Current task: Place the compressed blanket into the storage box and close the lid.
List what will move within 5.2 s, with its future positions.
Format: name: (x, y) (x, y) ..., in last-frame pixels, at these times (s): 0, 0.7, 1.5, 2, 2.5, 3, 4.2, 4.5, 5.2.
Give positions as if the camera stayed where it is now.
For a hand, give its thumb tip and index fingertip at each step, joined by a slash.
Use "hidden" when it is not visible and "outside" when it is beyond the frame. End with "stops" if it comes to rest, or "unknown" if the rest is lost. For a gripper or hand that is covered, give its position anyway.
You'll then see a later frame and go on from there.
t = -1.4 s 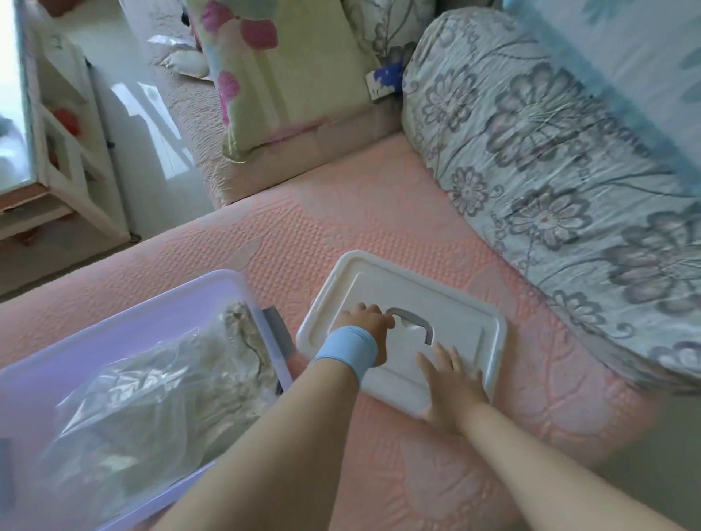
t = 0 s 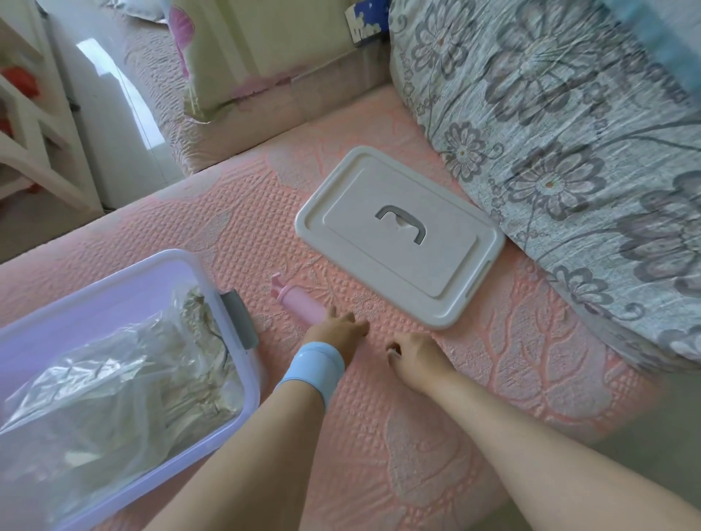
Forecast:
white lid with gray handle: (400, 233) (400, 233) (400, 233) (400, 233) (401, 227) (385, 188) (72, 376) (92, 403) (103, 398)
pink hand pump: (307, 309) (198, 290) (139, 367) (154, 386) (154, 386) (154, 386) hidden hidden hidden
left hand: (341, 347)/(362, 329) (153, 324)/(136, 297) (114, 397)/(114, 361) (324, 277)/(330, 252) (364, 295)/(364, 260) (344, 253)/(356, 203) (99, 452)/(84, 398) (88, 443)/(89, 409) (167, 404)/(133, 343)
right hand: (392, 352)/(391, 356) (202, 301)/(199, 308) (194, 353)/(172, 345) (380, 285)/(369, 274) (415, 304)/(411, 269) (423, 243)/(412, 222) (157, 392)/(142, 345) (189, 406)/(176, 370) (212, 358)/(233, 296)

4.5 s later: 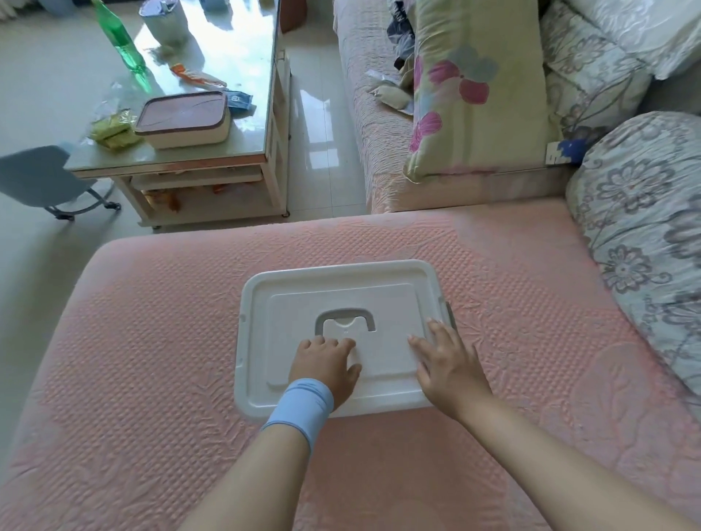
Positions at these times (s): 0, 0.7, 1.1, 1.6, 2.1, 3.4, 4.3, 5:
white lid with gray handle: (343, 336) (342, 336) (340, 337) (352, 335) (351, 334) (436, 323) (576, 311) (633, 272)
translucent purple storage box: (343, 353) (343, 353) (343, 353) (343, 353) (343, 353) (436, 332) (574, 320) (636, 281)
left hand: (358, 357)/(353, 338) (397, 357)/(381, 309) (396, 356)/(381, 310) (265, 345)/(275, 320) (257, 349)/(223, 319) (382, 313)/(361, 273) (538, 348)/(539, 276) (623, 309)/(610, 245)
right hand: (419, 364)/(410, 337) (432, 340)/(451, 306) (445, 334)/(449, 304) (298, 358)/(296, 316) (293, 360)/(296, 319) (459, 330)/(472, 315) (580, 351)/(604, 320) (651, 308)/(669, 279)

